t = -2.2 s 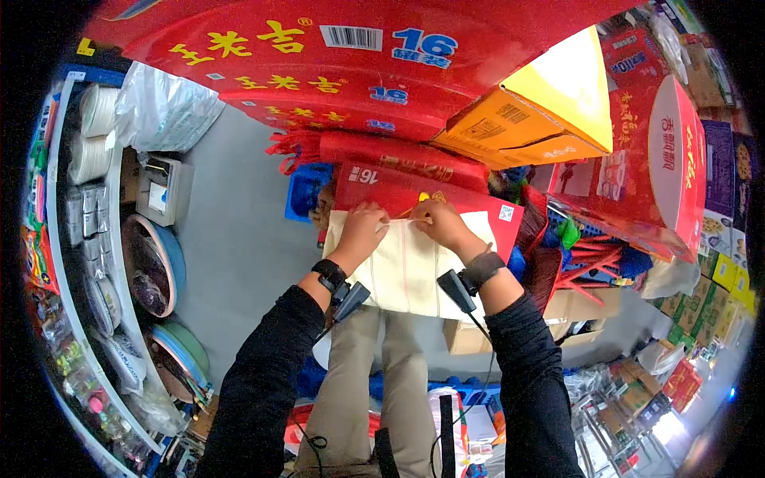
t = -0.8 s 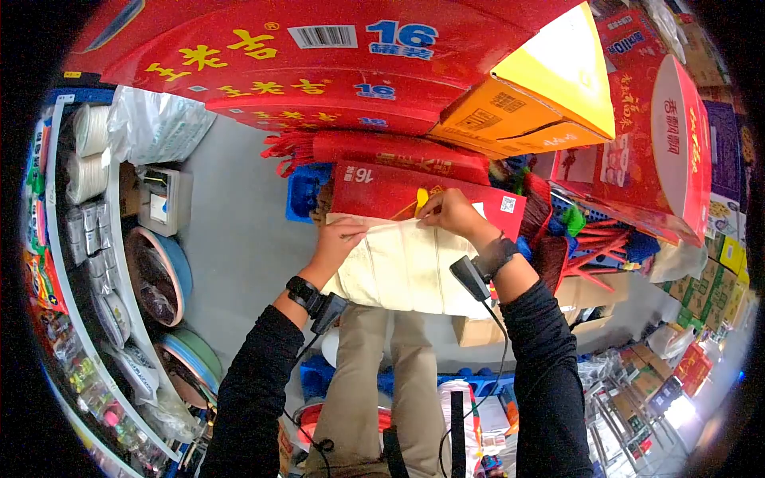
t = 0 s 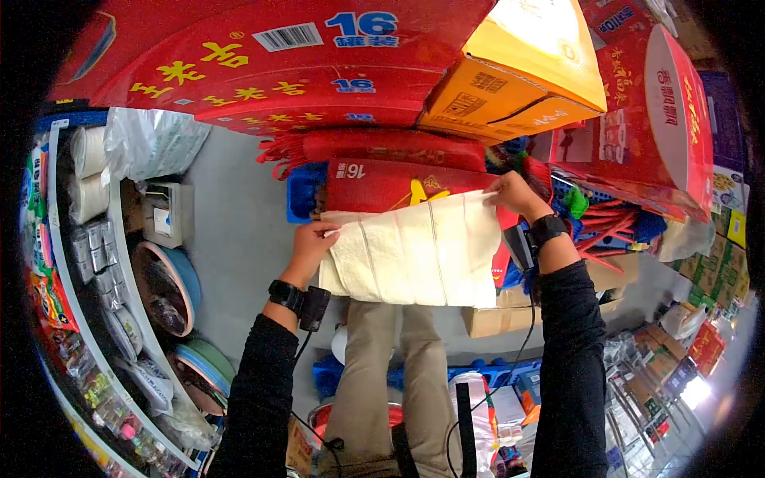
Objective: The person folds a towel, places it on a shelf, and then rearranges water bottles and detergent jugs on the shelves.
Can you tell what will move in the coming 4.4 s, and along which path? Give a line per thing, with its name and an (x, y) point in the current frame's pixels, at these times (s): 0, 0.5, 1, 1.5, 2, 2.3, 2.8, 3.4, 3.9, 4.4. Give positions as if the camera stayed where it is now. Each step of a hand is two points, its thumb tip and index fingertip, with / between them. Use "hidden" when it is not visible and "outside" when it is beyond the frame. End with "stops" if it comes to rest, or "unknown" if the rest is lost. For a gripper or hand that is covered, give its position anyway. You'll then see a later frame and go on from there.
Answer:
pale yellow striped towel: (412, 253) (412, 250) (413, 255) (417, 255) (429, 284) (429, 286) (420, 290) (416, 252) stops
left hand: (338, 233)/(337, 228) (332, 230)/(328, 222) (331, 263)/(328, 257) (375, 310)/(375, 297) (380, 340)/(383, 329) (385, 360)/(390, 355) (347, 351)/(354, 339) (346, 265)/(345, 269) (341, 264)/(343, 270) (342, 255)/(341, 260)
right hand: (485, 202)/(487, 195) (486, 179)/(484, 177) (501, 217)/(494, 216) (480, 292)/(482, 281) (509, 301)/(510, 303) (497, 324)/(508, 301) (537, 286)/(530, 274) (482, 196)/(485, 191) (491, 185)/(485, 185) (479, 190)/(480, 198)

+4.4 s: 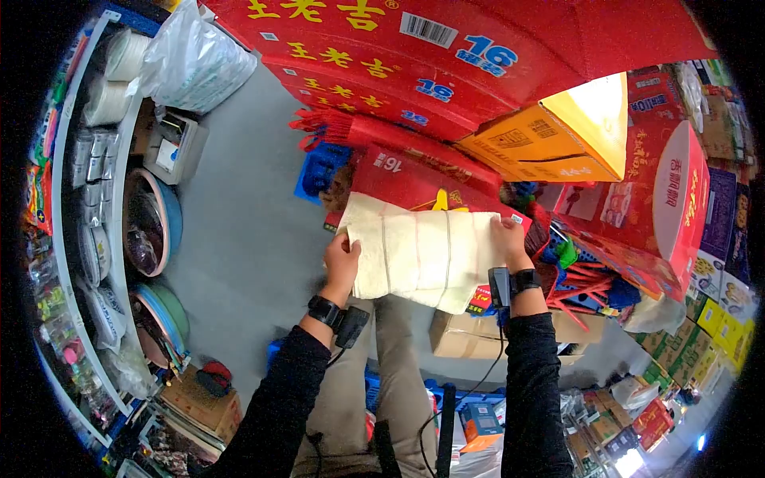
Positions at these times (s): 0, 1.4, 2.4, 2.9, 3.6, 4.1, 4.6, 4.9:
pale yellow striped towel: (421, 256) (427, 313) (408, 277) (414, 287) (416, 260) stops
stack of folded towels: (361, 207) (361, 207) (361, 207) (361, 207) hidden hidden hidden (412, 263)
left hand: (358, 237)/(354, 241) (329, 288)/(337, 279) (344, 229)/(342, 227) (339, 259)/(343, 248) (346, 261)/(341, 242) (346, 259)/(335, 239) (362, 254)/(364, 224) (353, 243)/(347, 222)
right hand: (493, 216)/(491, 223) (509, 329)/(510, 319) (483, 282)/(485, 280) (481, 306)/(484, 297) (462, 298)/(475, 283) (459, 311)/(487, 287) (448, 260)/(468, 237) (472, 289)/(485, 282)

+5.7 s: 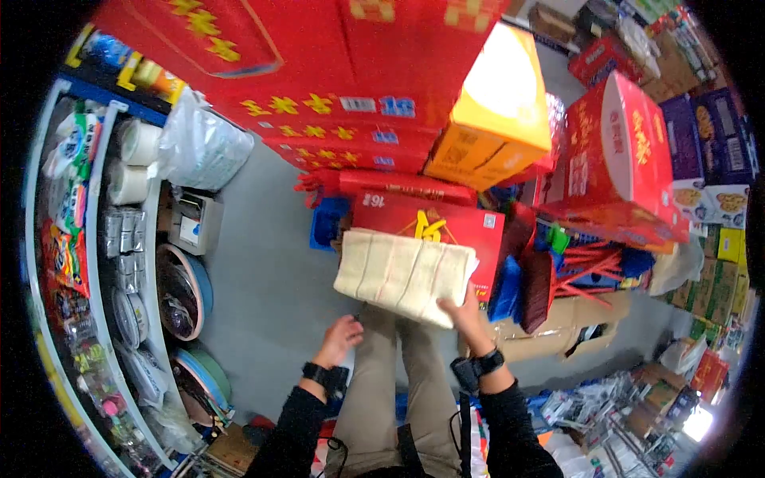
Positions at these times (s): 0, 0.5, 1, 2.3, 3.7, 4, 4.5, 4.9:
pale yellow striped towel: (404, 276) (242, 438) hidden outside outside outside outside hidden
stack of folded towels: (404, 282) (255, 430) hidden outside outside outside outside hidden
left hand: (344, 320)/(352, 318) (305, 411)/(312, 405) (131, 437)/(124, 416) outside outside outside outside unknown
right hand: (439, 301)/(454, 279) (273, 459)/(257, 401) unknown

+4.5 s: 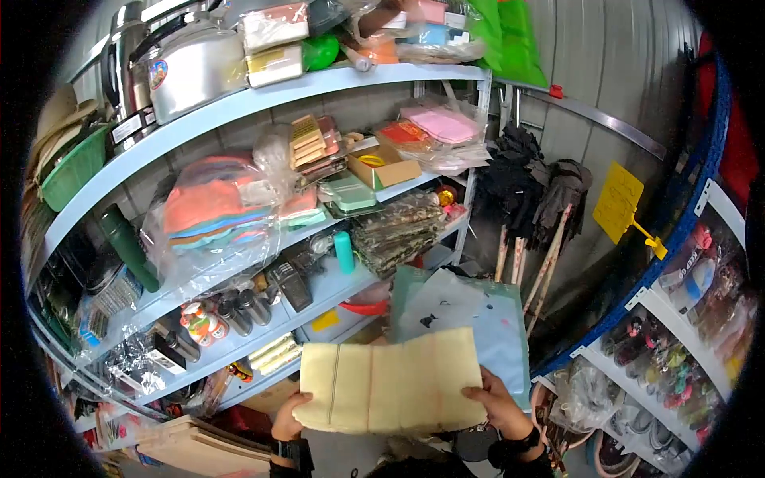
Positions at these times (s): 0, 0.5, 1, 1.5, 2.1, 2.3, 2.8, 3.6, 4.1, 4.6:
pale yellow striped towel: (390, 385) (439, 270) (435, 119) (440, 102) (422, 126) (425, 111) (420, 126) (409, 126) stops
stack of folded towels: (390, 388) (439, 276) (431, 146) (430, 116) (417, 138) (419, 122) (415, 133) (406, 131) stops
blue garment in green plastic package: (464, 323) (464, 323) (464, 323) (464, 323) (464, 323) (464, 323) (464, 323) (464, 323) (459, 339) (462, 340)
left hand: (307, 399)/(313, 385) (346, 255)/(353, 246) (381, 116)/(389, 109) (373, 101)/(379, 98) (392, 115)/(398, 116) (390, 105)/(398, 104) (394, 126)/(389, 130) (445, 187)/(447, 184) (356, 411)/(386, 395) (392, 354)/(391, 326)
right hand: (463, 390)/(461, 366) (525, 288)/(522, 270) (492, 132)/(483, 136) (448, 106)/(445, 107) (433, 133)/(446, 135) (430, 115)/(443, 114) (422, 136)/(422, 140) (430, 146)/(443, 122) (460, 431)/(471, 415) (416, 402)/(426, 386)

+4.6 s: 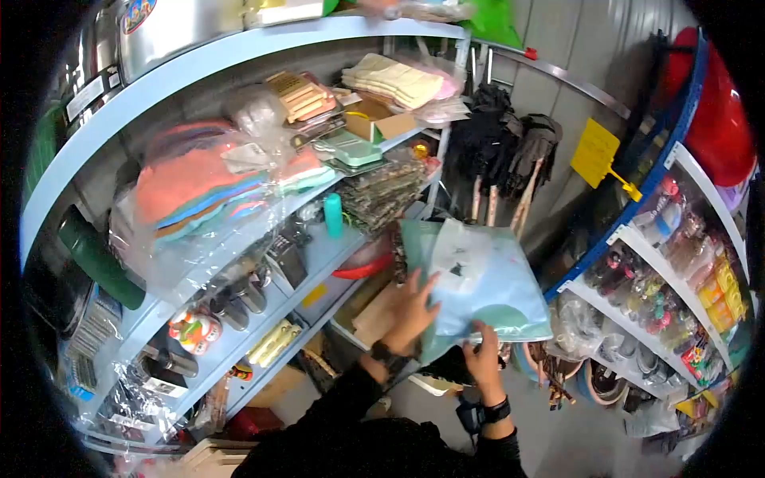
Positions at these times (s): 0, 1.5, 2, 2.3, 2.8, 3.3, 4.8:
left hand: (436, 306)/(433, 278) (567, 386)/(576, 365) (607, 365)/(611, 352) (629, 308)/(635, 295) (633, 294)/(638, 277) (695, 284)/(699, 269) (696, 271)/(700, 252)
right hand: (472, 348)/(479, 329) (586, 433)/(592, 426) (603, 438)/(605, 434) (626, 410)/(627, 407) (650, 382)/(647, 378) (666, 365)/(664, 359) (703, 250)/(709, 238)

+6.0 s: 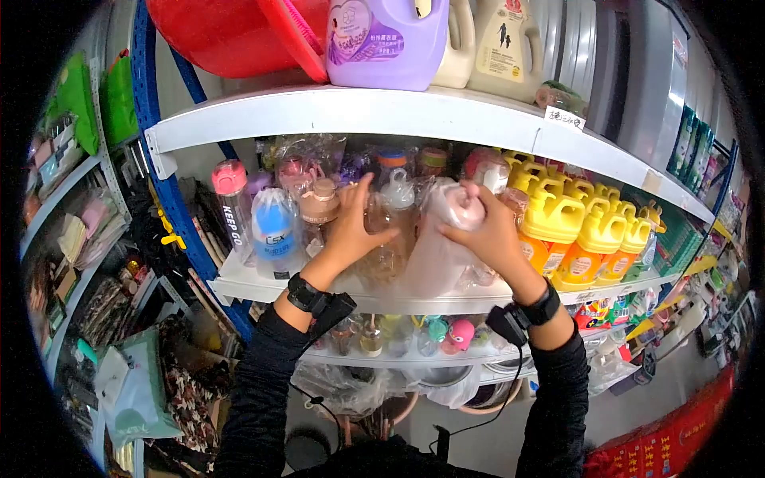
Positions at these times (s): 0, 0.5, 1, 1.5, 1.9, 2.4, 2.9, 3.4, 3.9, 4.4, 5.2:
pink bottle in frosted bag: (443, 239) (415, 235) (414, 235) (421, 230) stops
blue bottle in plastic wrap: (275, 233) (275, 233) (275, 233) (275, 233) (275, 233) (275, 233) (275, 233) (275, 233) (272, 239) (255, 242) (268, 234)
left hand: (392, 228)/(373, 178) (387, 236)/(371, 186) (393, 283)/(370, 246) (382, 296)/(363, 263) (290, 270)/(278, 251) (254, 231)/(235, 213) (250, 242)/(231, 226) (257, 237)/(232, 216) (256, 237)/(235, 213) (249, 239)/(239, 218) (294, 260)/(250, 238)
right hand: (445, 230)/(465, 187) (407, 214)/(425, 179) (414, 220)/(427, 185) (437, 217)/(455, 179) unknown

